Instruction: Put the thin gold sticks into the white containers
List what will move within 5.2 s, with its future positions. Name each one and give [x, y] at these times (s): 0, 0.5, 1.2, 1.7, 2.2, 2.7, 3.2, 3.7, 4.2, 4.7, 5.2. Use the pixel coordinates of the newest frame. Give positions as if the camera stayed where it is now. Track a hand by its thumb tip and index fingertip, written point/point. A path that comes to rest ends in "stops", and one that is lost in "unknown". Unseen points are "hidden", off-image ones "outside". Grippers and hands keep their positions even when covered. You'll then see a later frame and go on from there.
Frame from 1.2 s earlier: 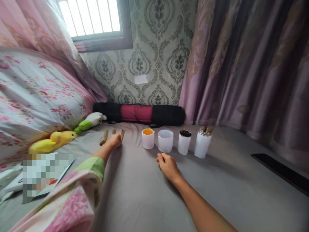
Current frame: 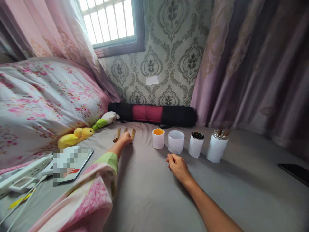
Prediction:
thin gold utensil: hidden hidden [138, 137] [142, 142] [147, 148] [145, 148] [147, 142] [152, 139] [158, 139] [166, 144] [169, 151]
left hand: [130, 141]/[131, 141] [135, 136]/[135, 137] [140, 140]/[140, 138] [148, 147]/[148, 145] [154, 153]/[156, 150] [155, 155]/[156, 154] [156, 159]/[158, 157] [155, 161]/[158, 157] [153, 163]/[158, 161] [154, 165]/[160, 162] [155, 168]/[160, 168]
right hand: [169, 155]/[167, 162] [169, 155]/[168, 162] [170, 155]/[168, 163] [170, 156]/[168, 163] [169, 155]/[168, 162] [169, 156]/[167, 162] [168, 158]/[167, 162] [169, 160]/[166, 159] [169, 162]/[165, 158] [164, 159]/[162, 155] [163, 157]/[162, 157]

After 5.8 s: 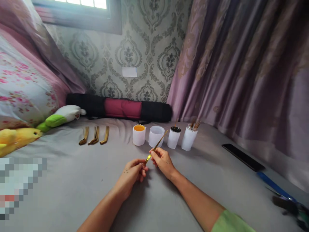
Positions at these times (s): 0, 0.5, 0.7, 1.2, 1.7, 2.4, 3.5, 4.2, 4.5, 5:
thin gold utensil: [156, 146] [155, 147] [153, 153] [155, 152] [158, 150] [184, 123] [180, 121] [176, 125] stops
left hand: [144, 165]/[147, 162] [148, 166]/[150, 164] [148, 166]/[150, 165] [147, 167]/[148, 165] [146, 165]/[147, 164] [133, 156]/[137, 157] stops
right hand: [151, 151]/[150, 153] [154, 149]/[152, 153] [158, 144]/[155, 148] [170, 132]/[167, 136] [174, 131]/[173, 135] [202, 106]/[199, 109] [185, 111]/[183, 114] [179, 117]/[177, 120] [179, 118]/[177, 121] [176, 118]/[175, 121]

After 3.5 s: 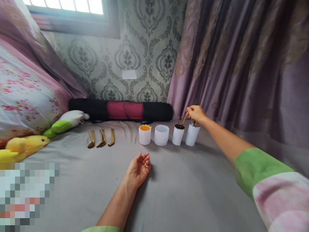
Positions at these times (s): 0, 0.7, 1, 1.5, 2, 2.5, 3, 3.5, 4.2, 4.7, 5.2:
thin gold utensil: [185, 119] [181, 122] stops
right hand: [187, 109]/[186, 112] [182, 115]/[180, 118] [182, 116]/[180, 119] [180, 116]/[179, 119] [177, 117]/[176, 119] [178, 116]/[178, 121] [179, 117]/[179, 119] [180, 117]/[178, 117] [183, 113]/[180, 112] [178, 107]/[176, 110] [160, 131]/[158, 138]

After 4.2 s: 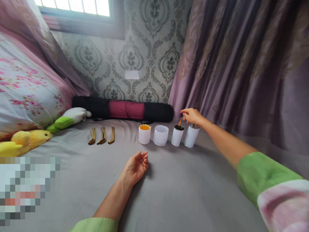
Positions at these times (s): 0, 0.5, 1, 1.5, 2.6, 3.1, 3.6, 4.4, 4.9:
left hand: [143, 153]/[146, 153] [143, 153]/[146, 152] [141, 151]/[142, 151] [141, 151]/[142, 150] [137, 144]/[134, 144] [127, 142]/[125, 142] [116, 140]/[116, 139] [113, 139]/[114, 138] unknown
right hand: [183, 114]/[180, 113] [178, 108]/[176, 111] [159, 130]/[157, 137] [153, 146]/[151, 153] stops

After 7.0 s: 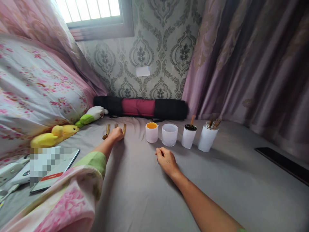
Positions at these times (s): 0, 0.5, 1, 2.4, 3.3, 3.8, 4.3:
thin gold utensil: hidden hidden [126, 130] [138, 142] [138, 134] [140, 131] [146, 131]

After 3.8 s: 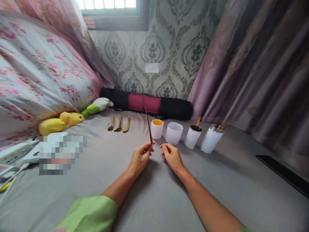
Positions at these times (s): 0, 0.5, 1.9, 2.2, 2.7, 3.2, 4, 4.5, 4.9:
thin gold utensil: [149, 126] [154, 126] [167, 138] [167, 139] [168, 139] [168, 140] [168, 140] [167, 142] [168, 144]
left hand: [153, 147]/[156, 143] [153, 148]/[156, 145] [151, 153]/[156, 152] [151, 153]/[155, 152] [151, 152]/[155, 151] [151, 150]/[154, 150] [156, 152]/[158, 153] [156, 154]/[158, 154] [157, 155]/[158, 155]
right hand: [163, 145]/[160, 147] [163, 145]/[159, 146] [159, 146]/[158, 146] [159, 146]/[157, 146] [160, 146]/[158, 146] [162, 145]/[160, 145] [161, 146]/[159, 147] [163, 146]/[160, 147] [170, 141]/[167, 144]

